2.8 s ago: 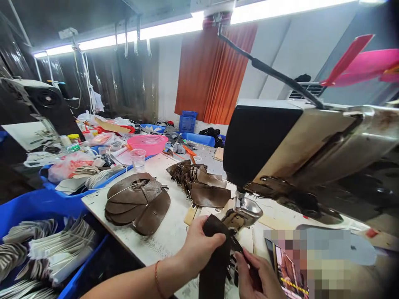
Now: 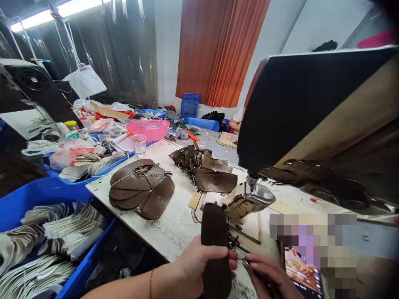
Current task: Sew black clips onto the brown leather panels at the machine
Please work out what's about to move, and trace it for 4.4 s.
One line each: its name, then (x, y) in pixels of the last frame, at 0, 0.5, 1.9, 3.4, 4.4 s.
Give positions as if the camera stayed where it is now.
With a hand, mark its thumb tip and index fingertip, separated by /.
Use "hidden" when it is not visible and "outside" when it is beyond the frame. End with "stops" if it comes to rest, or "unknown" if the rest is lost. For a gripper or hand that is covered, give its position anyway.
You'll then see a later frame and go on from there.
brown leather panel: (215, 249) (213, 240) (212, 234) (217, 239) (218, 232)
red-handled thread snips: (247, 269) (255, 274) (254, 265) (269, 269) (268, 260)
black clip with metal ring: (242, 259) (234, 252) (232, 259) (237, 256) (238, 250)
left hand: (226, 253)/(232, 253) (237, 255)/(229, 245) (211, 217)/(218, 223) (233, 258)/(230, 244) (233, 251)/(232, 237)

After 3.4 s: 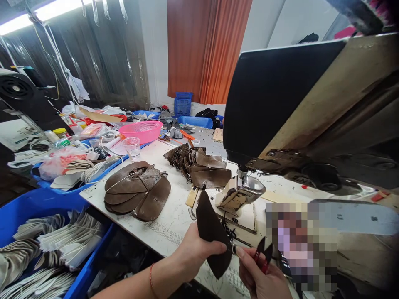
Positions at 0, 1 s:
red-handled thread snips: (263, 257) (262, 248)
right hand: (238, 247)/(241, 257) (239, 239)/(240, 245)

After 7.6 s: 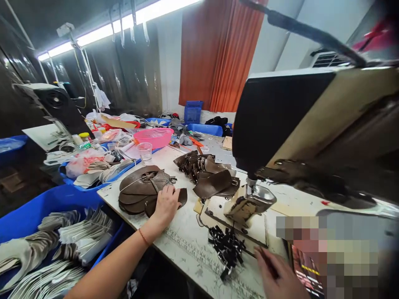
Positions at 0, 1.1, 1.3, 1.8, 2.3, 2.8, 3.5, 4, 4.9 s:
brown leather panel: (167, 200) (194, 216) (194, 216) (194, 216) (194, 216) (194, 216) (192, 229) (208, 272) (212, 266)
red-handled thread snips: (269, 264) (264, 270) (266, 272) (268, 265) (269, 267) (265, 269) (273, 276) (262, 249) (259, 245)
black clip with metal ring: hidden (242, 251) (241, 250) (241, 256) (237, 256) (239, 260) (249, 267) (237, 251) (238, 252)
left hand: (178, 203)/(179, 192) (248, 247)/(243, 247) (247, 245)/(243, 245) (247, 257)/(246, 253) (238, 261)/(239, 251) (236, 261)/(238, 261) (210, 223)/(210, 220) (232, 254)/(229, 249) (233, 255)/(228, 247)
right hand: (254, 257)/(253, 251) (245, 256)/(246, 248) (244, 256)/(244, 251) (244, 256)/(246, 252) (245, 262)/(242, 261) (241, 261)/(240, 258) (248, 265)/(248, 266) (238, 245)/(239, 252) (237, 246)/(240, 254)

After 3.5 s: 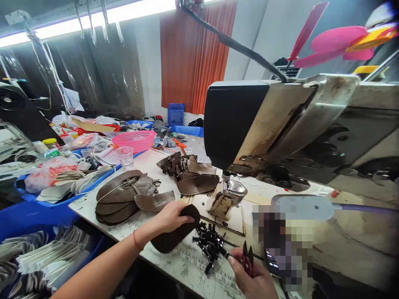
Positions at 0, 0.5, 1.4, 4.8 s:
brown leather panel: (176, 229) (189, 268) (193, 262) (210, 229)
red-handled thread snips: (247, 260) (237, 238) (235, 234) hidden
black clip with metal ring: (229, 256) (217, 243) (217, 244) (224, 206)
left hand: (194, 221)/(193, 218) (212, 246)/(210, 243) (212, 248)/(209, 241) (221, 214)/(216, 206)
right hand: (227, 255)/(228, 256) (218, 237)/(219, 244) (216, 238)/(219, 246) unknown

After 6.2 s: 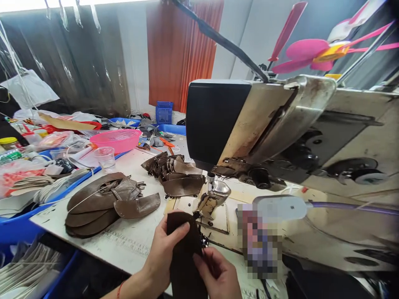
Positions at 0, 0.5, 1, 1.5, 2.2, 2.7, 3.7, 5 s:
brown leather panel: (186, 253) (158, 232) (171, 238) (185, 243) (184, 239) (180, 256) (181, 246) (181, 239)
red-handled thread snips: (211, 264) (206, 262) (223, 256) (218, 276) (223, 267) (222, 264) (219, 259) (236, 258)
black clip with metal ring: hidden (159, 195) (172, 198) (187, 200) (189, 206) hidden hidden (170, 197)
black clip with metal ring: hidden hidden (210, 247) (201, 251) (204, 253) (201, 255) (199, 259) (210, 256)
left hand: (190, 224)/(188, 220) (168, 239)/(174, 226) (179, 249)/(183, 229) (202, 255)/(196, 238) (204, 253)/(196, 241) (202, 252)/(195, 249) (200, 259)/(193, 251) (201, 255)/(195, 236)
right hand: (195, 251)/(196, 259) (200, 258)/(198, 245) (210, 250)/(210, 242) (207, 263)/(201, 256) (210, 259)/(210, 252) unknown

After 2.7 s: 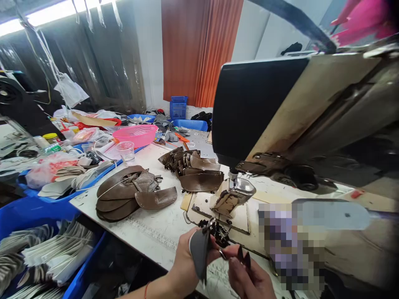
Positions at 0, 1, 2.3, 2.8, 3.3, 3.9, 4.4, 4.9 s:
brown leather panel: (200, 252) (200, 241) (200, 235) (203, 236) (204, 234) (203, 226) (205, 199) (224, 182)
red-handled thread snips: (245, 267) (242, 261) (262, 263) (260, 262) (258, 258) (251, 246) (246, 230) (250, 209)
black clip with metal ring: hidden hidden (189, 192) (191, 192) (194, 190) (195, 183) (200, 163) hidden
black clip with metal ring: (223, 254) (220, 257) (233, 257) (230, 254) (228, 253) (224, 244) (223, 215) (237, 180)
left hand: (224, 251)/(216, 246) (221, 258)/(214, 249) (223, 254)/(215, 234) (225, 255)/(215, 233) (227, 253)/(219, 237) (220, 244)/(215, 237) (222, 213)/(220, 204) (237, 186)/(236, 179)

